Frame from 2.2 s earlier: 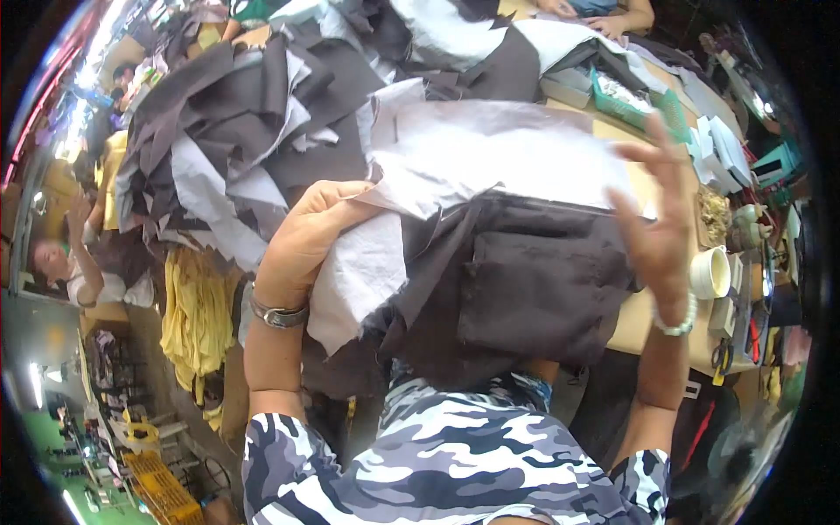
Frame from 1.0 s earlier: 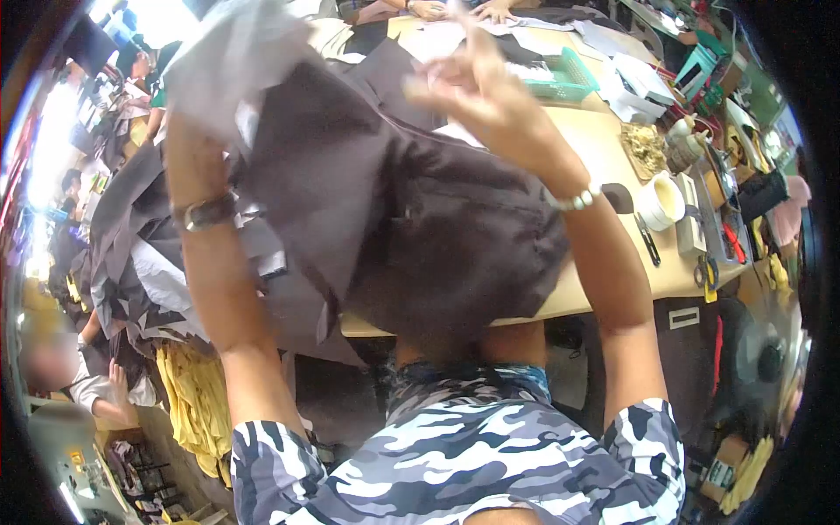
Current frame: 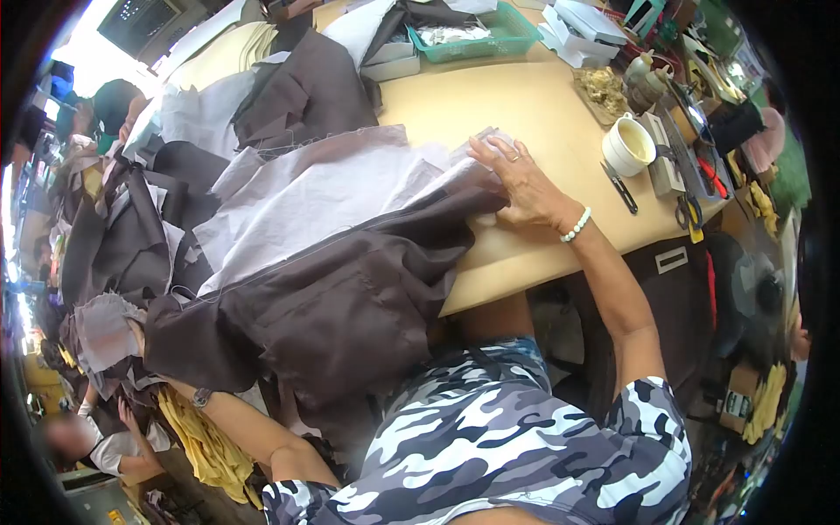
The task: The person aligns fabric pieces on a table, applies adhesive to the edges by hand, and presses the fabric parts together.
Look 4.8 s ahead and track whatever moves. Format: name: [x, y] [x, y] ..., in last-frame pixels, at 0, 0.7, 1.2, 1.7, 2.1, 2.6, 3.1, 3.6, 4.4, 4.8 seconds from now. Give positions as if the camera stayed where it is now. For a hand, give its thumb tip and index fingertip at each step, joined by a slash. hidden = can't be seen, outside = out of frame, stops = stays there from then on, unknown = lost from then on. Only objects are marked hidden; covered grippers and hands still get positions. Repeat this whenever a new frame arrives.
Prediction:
dark brown sewn fabric panel with light grey lining: [335, 256] [377, 174] [217, 1] [374, 102] [363, 101] [362, 100] [369, 102] [357, 101] [349, 95] [350, 95]
left hand: [132, 322]/[145, 286] [78, 209]/[96, 182] [82, 108]/[94, 86] [218, 275]/[230, 233] [471, 137]/[509, 113] [483, 107]/[485, 96] [465, 164]/[473, 147] [440, 200]/[445, 190] [447, 175]/[440, 151] [448, 119]/[449, 118]
right hand: [497, 192]/[473, 138] outside unknown

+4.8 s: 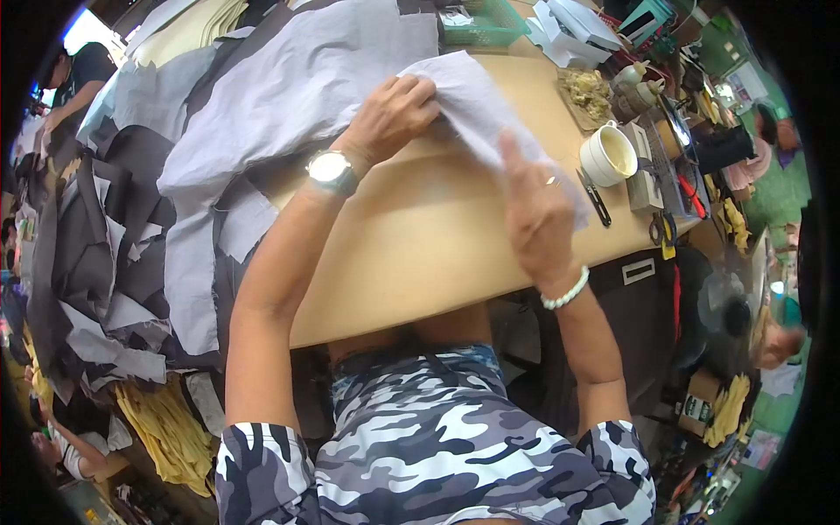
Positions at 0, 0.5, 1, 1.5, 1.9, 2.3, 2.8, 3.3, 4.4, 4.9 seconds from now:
dark brown sewn fabric panel with light grey lining: [315, 81] [320, 76] [349, 68] [342, 70] [326, 69] [330, 69] [325, 68] stops
left hand: [422, 115]/[423, 114] [419, 144]/[405, 133] [438, 187]/[432, 140] [437, 193]/[429, 138] [427, 177]/[423, 128] [426, 190]/[410, 113] [425, 201]/[406, 114] [423, 210]/[406, 116] [407, 182]/[402, 114] [391, 159]/[401, 114]
right hand: [515, 184]/[507, 123] [457, 282]/[438, 248] [612, 179]/[630, 155] [630, 166]/[637, 158] [569, 169]/[549, 149] [451, 163]/[424, 141] [438, 162]/[419, 145] [437, 161]/[421, 149] [441, 209]/[430, 195] [435, 190]/[421, 165]

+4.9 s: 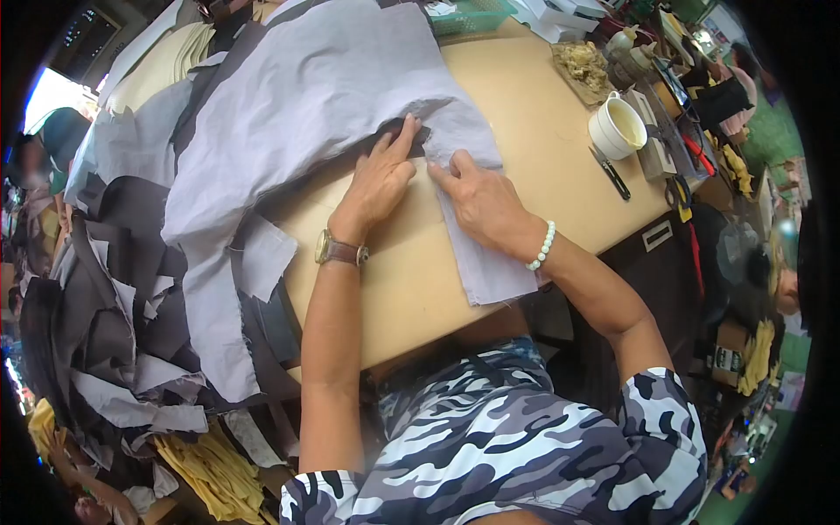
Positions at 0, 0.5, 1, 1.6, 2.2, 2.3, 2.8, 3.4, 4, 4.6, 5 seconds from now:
dark brown sewn fabric panel with light grey lining: [312, 87] [323, 83] [327, 80] [300, 97] [295, 108] [295, 108] [298, 108] [304, 110] hidden hidden [307, 94]
right hand: [458, 193]/[438, 168] [601, 169]/[589, 153] [624, 134]/[637, 127] [496, 182]/[461, 180] [491, 246]/[461, 248] [494, 254]/[464, 256] [491, 264]/[464, 259] [485, 259]/[462, 248] [499, 293]/[473, 273] [496, 296]/[475, 274] [510, 176]/[517, 139]

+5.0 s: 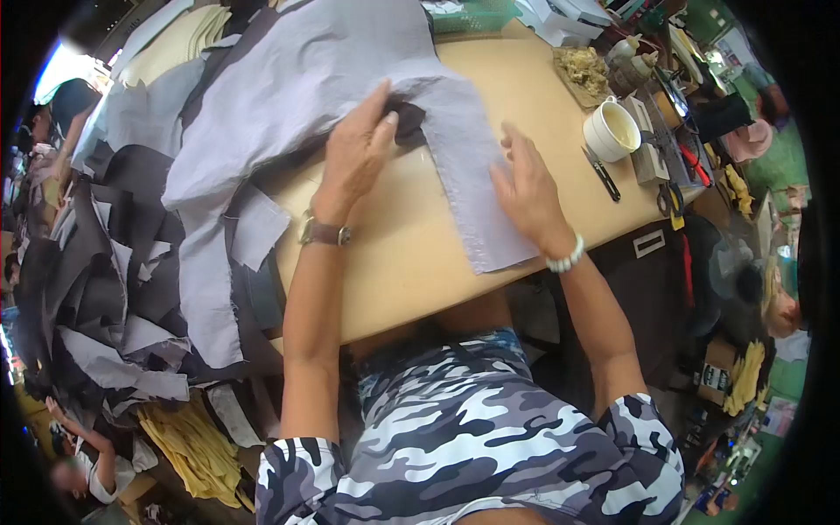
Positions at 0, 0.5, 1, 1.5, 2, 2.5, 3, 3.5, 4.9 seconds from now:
dark brown sewn fabric panel with light grey lining: [308, 76] [306, 75] [333, 105] [346, 63] [334, 89] [320, 92] [350, 50] [352, 77] [355, 64]
left hand: [389, 122]/[384, 85] [204, 223]/[202, 203] [290, 261]/[260, 240] [291, 153]/[308, 152] [307, 278]/[321, 276] [280, 257]/[346, 225] [286, 107]/[302, 95] [346, 197]/[336, 191] [345, 194]/[337, 155]
right hand: [496, 166]/[505, 130] [439, 56]/[459, 14] [356, 208]/[390, 131] [359, 219]/[401, 144] [418, 278]/[450, 202] [376, 258]/[395, 158] [424, 246]/[444, 174] [413, 251]/[423, 185] [416, 257]/[410, 205]

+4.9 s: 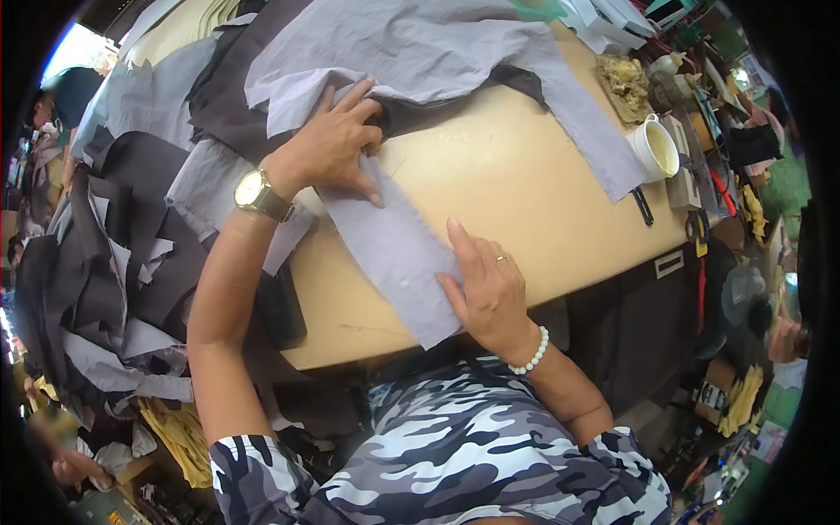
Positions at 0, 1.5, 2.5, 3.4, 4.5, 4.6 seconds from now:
dark brown sewn fabric panel with light grey lining: [394, 52] [378, 65] [364, 67] hidden [376, 72] [377, 70]
left hand: [371, 199]/[364, 154] [373, 220]/[366, 141] [377, 232]/[362, 136] unknown
right hand: [448, 276]/[449, 221] [600, 170]/[568, 140] [401, 181]/[371, 173] [401, 187]/[371, 177] [400, 209]/[378, 193] [395, 201]/[374, 187]

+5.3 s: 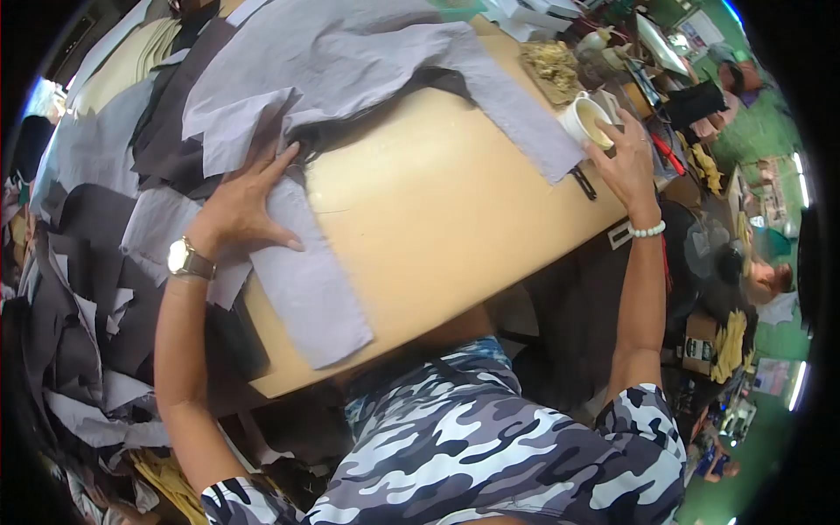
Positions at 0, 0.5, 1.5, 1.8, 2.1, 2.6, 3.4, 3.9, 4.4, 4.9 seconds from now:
dark brown sewn fabric panel with light grey lining: [322, 68] [313, 75] [291, 94] [284, 100] [284, 101] [283, 103] [299, 96] [321, 75] [307, 88] [278, 107]
left hand: [294, 250]/[296, 140] [289, 255]/[267, 187] unknown
right hand: [592, 142]/[601, 120] [605, 130]/[611, 122] [321, 203]/[290, 205] [326, 241]/[293, 245] [330, 229]/[296, 231] [335, 279]/[301, 283] [370, 282]/[327, 267] [620, 152]/[605, 140] [618, 150]/[609, 143] [354, 282]/[313, 278]

